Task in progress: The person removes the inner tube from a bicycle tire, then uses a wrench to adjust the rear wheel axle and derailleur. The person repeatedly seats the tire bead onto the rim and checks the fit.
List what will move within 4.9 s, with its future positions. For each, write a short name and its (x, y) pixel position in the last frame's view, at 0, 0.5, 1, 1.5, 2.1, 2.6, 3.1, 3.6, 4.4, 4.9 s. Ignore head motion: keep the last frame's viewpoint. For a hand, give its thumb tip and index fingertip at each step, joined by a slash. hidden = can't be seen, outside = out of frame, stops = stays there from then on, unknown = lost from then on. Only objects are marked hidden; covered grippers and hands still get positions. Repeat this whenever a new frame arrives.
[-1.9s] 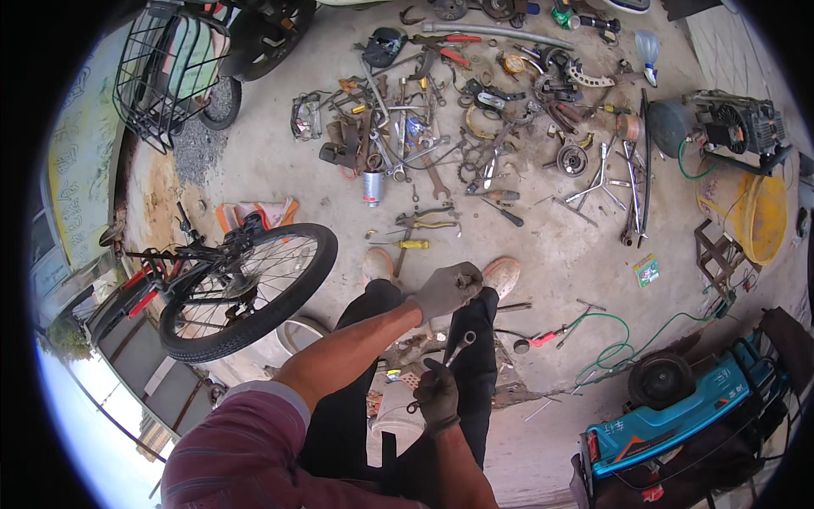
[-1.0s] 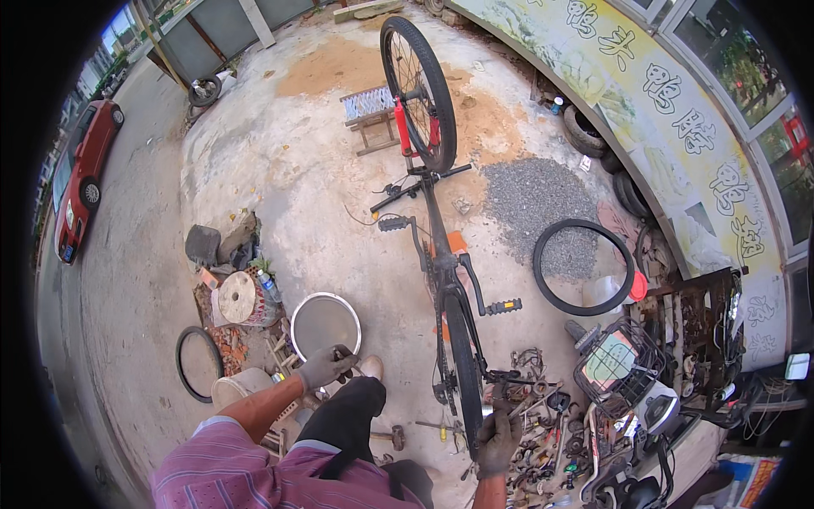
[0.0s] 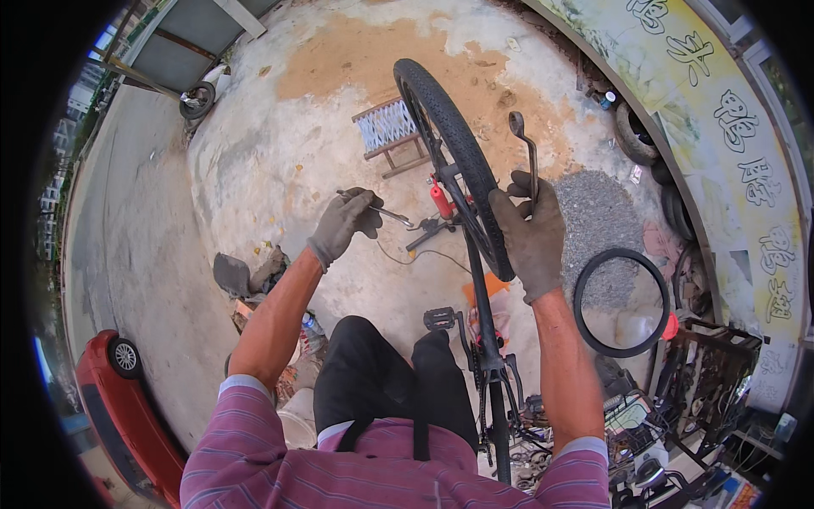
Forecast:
offset ring wrench: (533, 172) (497, 158) (507, 170) (508, 172) (509, 174) (512, 174) (513, 167) (518, 180) (506, 157) (504, 160)
silver open-end wrench: (376, 209) (412, 155) (421, 153) (420, 152) (419, 151) (420, 156) (418, 165) (424, 152) stops
left hand: (367, 192)/(378, 205) (409, 139)/(413, 151) (424, 137)/(424, 153) (421, 137)/(425, 152) (421, 136)/(424, 152) (419, 140)/(424, 152) (416, 149)/(421, 162) (424, 136)/(429, 149) (427, 149)/(431, 159) (427, 152)/(431, 156)
right hand: (496, 198)/(516, 187) (462, 179)/(490, 172) (467, 192)/(496, 180) (467, 194)/(497, 179) (469, 195)/(495, 176) (469, 197)/(495, 182) (468, 189)/(496, 174) (474, 200)/(501, 184) (465, 176)/(489, 166) (462, 180)/(489, 164)

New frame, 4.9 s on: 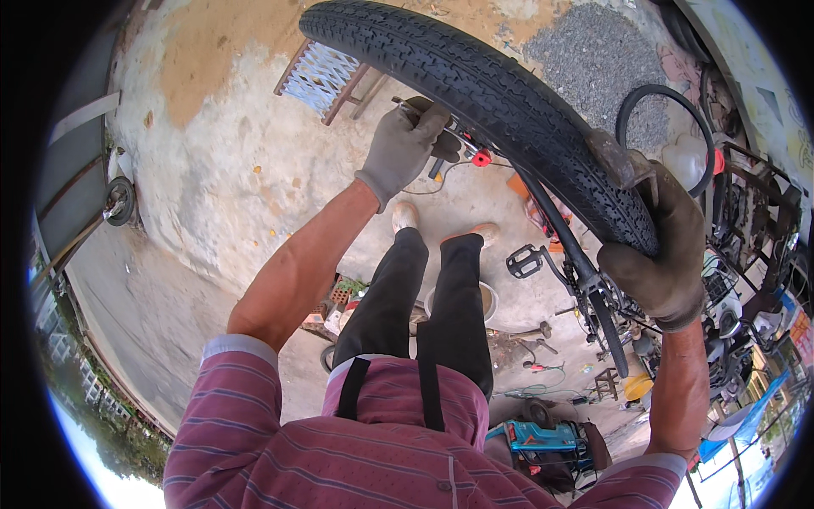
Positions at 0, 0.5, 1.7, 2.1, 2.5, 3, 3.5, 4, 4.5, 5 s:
offset ring wrench: (653, 187) (628, 191) (533, 335) (385, 287) (366, 258) (380, 176) (410, 164) (382, 156) (363, 169) (402, 169)
silver open-end wrench: (435, 125) (420, 132) outside (423, 11) outside outside outside hidden hidden hidden
bicycle front wheel with black tire: (493, 125) (472, 126) (479, 148) (509, 150) (515, 133) (490, 120) (511, 120) (473, 158) stops
folding stool with woven seat: (322, 79) (322, 79) (322, 79) (322, 79) (322, 79) (322, 79) (322, 79) (322, 79) (325, 55) (353, 54)
left hand: (443, 118)/(447, 116) (450, 138)/(445, 136) outside (408, 4)/(434, 14) outside/(460, 12) outside/(426, 5) (434, 28)/(493, 36) (484, 34)/(471, 39) (339, 52)/(345, 63) (349, 62)/(360, 61)
right hand: (603, 250)/(613, 174) (593, 258)/(606, 191) (528, 332)/(532, 303) (379, 287)/(391, 269) (350, 257)/(365, 241) (365, 168)/(381, 164) (390, 158)/(403, 159) (386, 147)/(391, 134) (370, 161)/(374, 154) (409, 159)/(418, 161)

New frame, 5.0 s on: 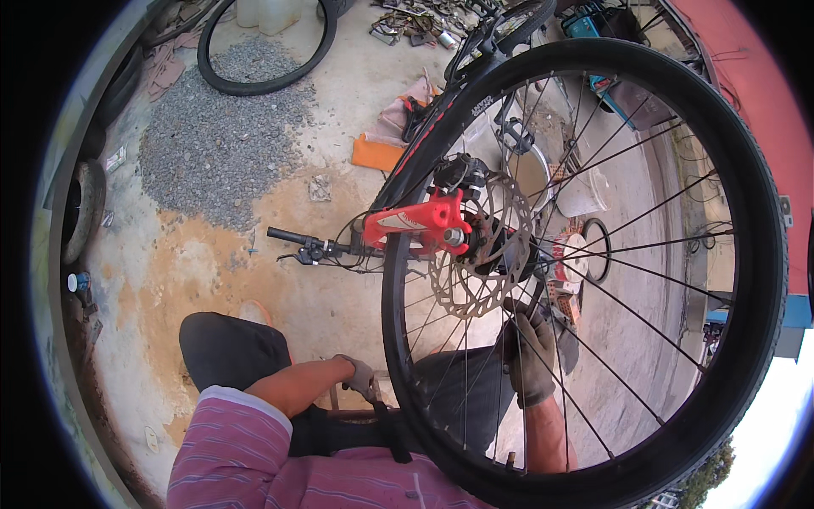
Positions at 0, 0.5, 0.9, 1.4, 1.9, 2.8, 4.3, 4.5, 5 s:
offset ring wrench: (529, 316) (509, 272) (503, 266) (496, 266) (489, 266) (482, 268) hidden (581, 266) (516, 171)
silver open-end wrench: hidden (369, 298) (356, 294) (335, 290) (396, 453) hidden hidden hidden hidden
bicycle front wheel with black tire: (541, 261) (541, 261) (541, 261) (541, 261) (528, 312) (546, 334) (540, 284) (536, 278) (531, 267)
left hand: (372, 402)/(359, 389) (373, 309)/(363, 305) (363, 307)/(355, 304) (347, 300)/(345, 291) (426, 465)/(427, 410) (437, 472)/(433, 426) (438, 461)/(458, 409) (443, 462)/(464, 410) (442, 465)/(464, 414)
right hand: (518, 314)/(506, 302) (497, 279)/(489, 263) (486, 284)/(482, 266) (483, 277)/(494, 252) (482, 286)/(488, 262) (476, 285)/(484, 260) (585, 386)/(576, 340) (663, 261)/(648, 231) (532, 132)/(517, 130)

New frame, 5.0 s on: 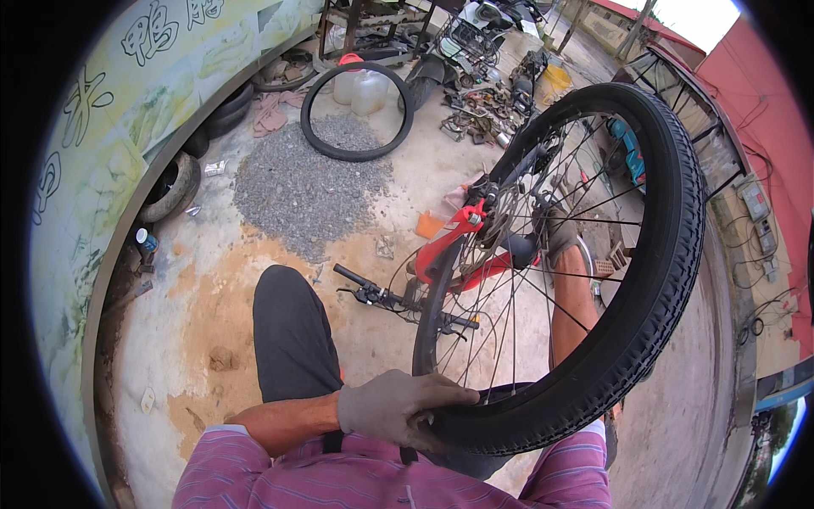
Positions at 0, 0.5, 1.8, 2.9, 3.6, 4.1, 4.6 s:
offset ring wrench: (544, 229) (510, 325) hidden (510, 288) (508, 301) (525, 292) (510, 280)
left hand: (440, 454)/(473, 396) (444, 452)/(476, 395) (435, 428)/(463, 379) (488, 210)/(477, 213) (484, 209)/(476, 203) (475, 210)/(467, 202) (471, 194)/(462, 188)
right hand: (555, 193)/(545, 195) (509, 339)/(491, 341) (519, 244)/(513, 244) (515, 291)/(485, 298) (487, 314)/(474, 316) (527, 300)/(488, 305) (518, 284)/(486, 291)

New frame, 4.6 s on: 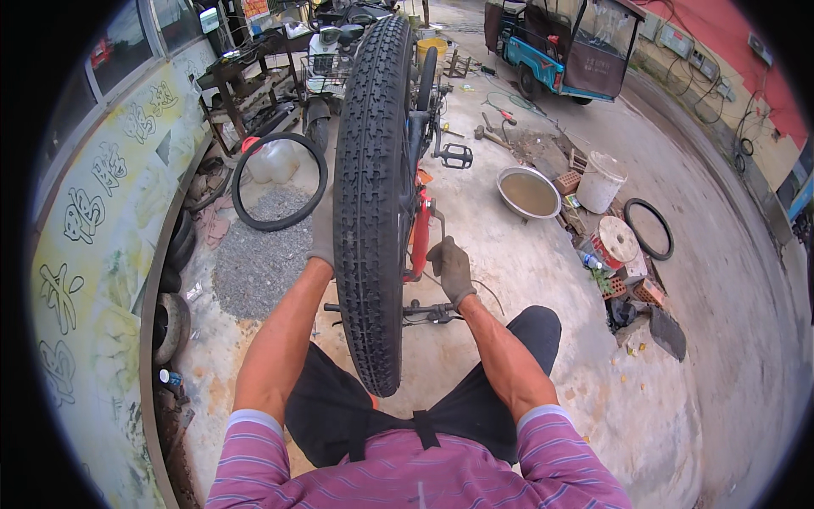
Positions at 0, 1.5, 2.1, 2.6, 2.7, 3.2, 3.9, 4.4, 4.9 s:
offset ring wrench: (443, 237) hidden hidden (488, 282) (492, 286) hidden hidden (481, 286) (478, 292)
bicycle front wheel with black tire: (375, 204) (375, 204) (375, 204) (406, 209) (410, 210) (419, 206) (419, 206) (419, 206) (437, 205)
left hand: (356, 190)/(351, 190) (360, 182)/(351, 181) (353, 173)/(348, 178) (381, 119)/(395, 107) (368, 191)/(386, 172) (354, 344)/(365, 335) (350, 328)/(361, 321) (287, 261)/(327, 265) (320, 86)/(354, 100)
right hand: (449, 236)/(431, 258) (441, 240)/(429, 257) (467, 233)/(444, 252) (487, 271)/(472, 291) (491, 275)/(477, 294) (484, 279)/(470, 296) (486, 293)/(465, 292) (479, 299)/(460, 304) (473, 294)/(464, 310)

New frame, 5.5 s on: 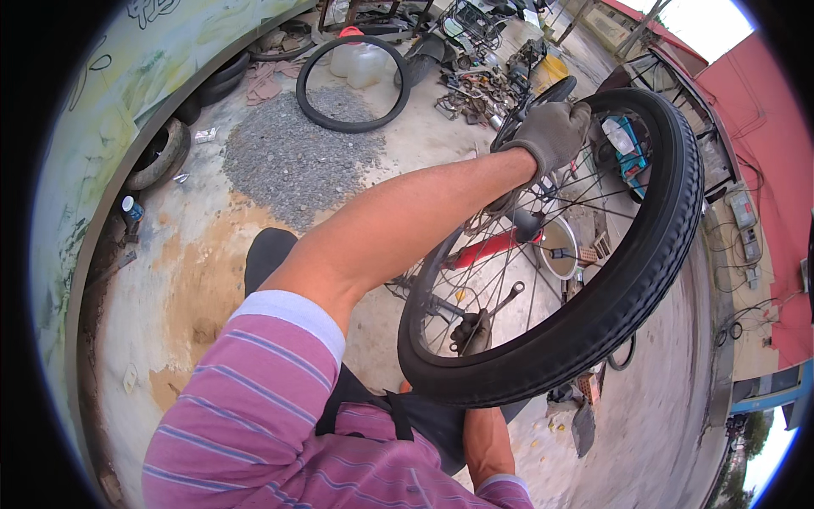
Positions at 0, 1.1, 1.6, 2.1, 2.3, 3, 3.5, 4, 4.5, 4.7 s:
offset ring wrench: (491, 314) (494, 316) (493, 315) (503, 315) (515, 291) (540, 251) (538, 244) (457, 307) (390, 355) (387, 349)
silver open-end wrench: hidden hidden hidden hidden hidden hidden hidden (376, 279) (388, 319) hidden
left hand: (584, 103)/(570, 127) (567, 82)/(564, 116) (576, 100)/(560, 117) (574, 106)/(558, 123) (579, 109)/(569, 129) (593, 130)/(593, 141) (604, 158)/(596, 166) (384, 229)/(396, 227) (397, 310)/(392, 323) (397, 306)/(398, 323)
right hand: (488, 311)/(469, 322) (491, 312)/(473, 321) (490, 312)/(470, 319) (506, 310)/(486, 317) (541, 274)/(520, 271) (545, 235)/(536, 226) (545, 234)/(534, 229) (460, 349)/(443, 344) (397, 333)/(384, 344) (393, 328)/(381, 336)

